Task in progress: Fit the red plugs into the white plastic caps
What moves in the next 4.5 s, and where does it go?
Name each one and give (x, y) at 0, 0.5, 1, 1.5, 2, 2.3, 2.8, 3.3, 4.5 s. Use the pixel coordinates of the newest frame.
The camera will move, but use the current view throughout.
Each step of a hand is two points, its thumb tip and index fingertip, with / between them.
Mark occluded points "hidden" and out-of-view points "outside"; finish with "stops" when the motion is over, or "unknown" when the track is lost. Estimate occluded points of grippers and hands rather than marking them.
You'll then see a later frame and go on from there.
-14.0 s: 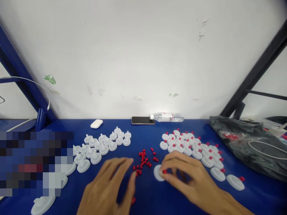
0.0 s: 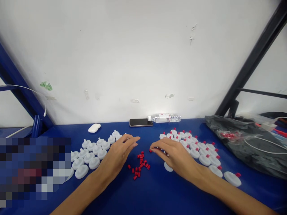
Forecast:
white plastic cap: (132, 148) (140, 156) (144, 153) (147, 157) (143, 154) (133, 146) (133, 150) stops
white plastic cap: (118, 144) (118, 144) (118, 144) (118, 144) (118, 144) hidden hidden hidden (136, 144)
red plug: (151, 150) hidden hidden hidden hidden hidden hidden (132, 146) (132, 146)
red plug: hidden hidden hidden hidden hidden (149, 167) (148, 167) (146, 163) (150, 158)
left hand: (135, 143)/(140, 138) (146, 157)/(147, 152) (148, 160)/(153, 147) (153, 160)/(151, 144) (150, 160)/(150, 148) (141, 144)/(140, 143) (135, 142)/(137, 146) (121, 136)/(120, 134) (130, 145)/(138, 139)
right hand: (153, 150)/(151, 150) (151, 161)/(147, 160) (151, 159)/(147, 159) (153, 162)/(149, 160) (152, 163)/(147, 158) (152, 158)/(145, 154) (146, 171)/(148, 168) (148, 164)/(146, 165) (151, 160)/(146, 159)

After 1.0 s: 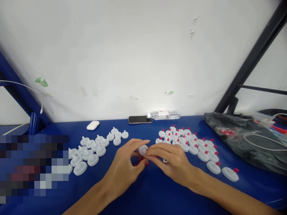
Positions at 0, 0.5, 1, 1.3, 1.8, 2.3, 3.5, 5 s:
white plastic cap: (143, 150) (146, 153) (141, 151) (132, 143) (132, 147) stops
white plastic cap: (117, 141) (117, 141) (117, 141) hidden hidden hidden (135, 141) (140, 158)
red plug: hidden hidden hidden (147, 163) (147, 163) (145, 160) (149, 155) (145, 157)
left hand: (147, 157)/(152, 144) (152, 156)/(150, 140) (149, 156)/(149, 145) (139, 141)/(139, 140) (134, 139)/(136, 143) (120, 133)/(118, 131) (128, 142)/(137, 136) (148, 162)/(145, 154)
right hand: (150, 156)/(146, 156) (152, 158)/(148, 156) (150, 160)/(145, 154) (151, 154)/(144, 151) (145, 167)/(146, 164) (147, 160)/(145, 161) (149, 156)/(144, 155) (151, 157)/(148, 158)

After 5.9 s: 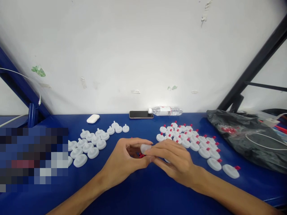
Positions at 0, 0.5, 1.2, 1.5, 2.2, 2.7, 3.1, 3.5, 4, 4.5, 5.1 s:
white plastic cap: (145, 149) (146, 150) (160, 146) hidden hidden hidden hidden hidden hidden hidden hidden
white plastic cap: (126, 128) (126, 128) (126, 128) (127, 132) (125, 128) (146, 147) (149, 144) (149, 148) (148, 150) (147, 151) (151, 143)
left hand: (156, 159)/(155, 148) (153, 152)/(153, 143) (126, 131)/(126, 122) (130, 132)/(128, 128) (128, 131)/(127, 126) (146, 153)/(149, 137) (149, 149)/(152, 135) (155, 155)/(155, 141) (155, 163)/(157, 146) (153, 163)/(158, 148) (121, 130)/(125, 122)
right hand: (152, 156)/(147, 155) (152, 152)/(150, 152) (160, 142)/(154, 141) (154, 147)/(149, 147) (153, 145)/(151, 147) (154, 144)/(153, 143) (153, 149)/(152, 149) (152, 152)/(150, 155) (152, 157)/(147, 157) (153, 158)/(147, 161) (154, 142)/(150, 139)

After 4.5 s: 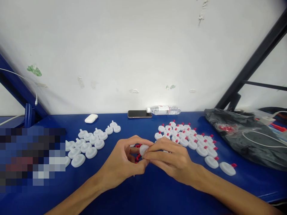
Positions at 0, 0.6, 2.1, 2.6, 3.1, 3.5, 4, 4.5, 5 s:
white plastic cap: (144, 150) (149, 143) hidden hidden hidden (148, 141) stops
white plastic cap: (117, 128) hidden (141, 142) (147, 144) (145, 148) (146, 152) (150, 151) (153, 151) (156, 151)
white plastic cap: (113, 125) (113, 125) (113, 125) (113, 125) (113, 125) (113, 125) (114, 125) (115, 126) (124, 133)
red plug: (147, 151) (147, 151) (149, 146) (151, 150) (151, 149) (150, 148) (150, 147) hidden hidden
left hand: (151, 162)/(156, 147) (120, 130)/(123, 121) (140, 149)/(150, 143) (152, 155)/(155, 136) (155, 160)/(155, 142) (154, 163)/(158, 150) (128, 133)/(131, 127) (118, 131)/(121, 121) (123, 133)/(129, 126)
right hand: (150, 157)/(145, 160) (152, 142)/(148, 138) (151, 146)/(149, 146) (152, 148)/(150, 151) (150, 155)/(147, 158) (150, 158)/(147, 161) (150, 149)/(147, 149) (146, 157)/(143, 155) (149, 151)/(149, 153)

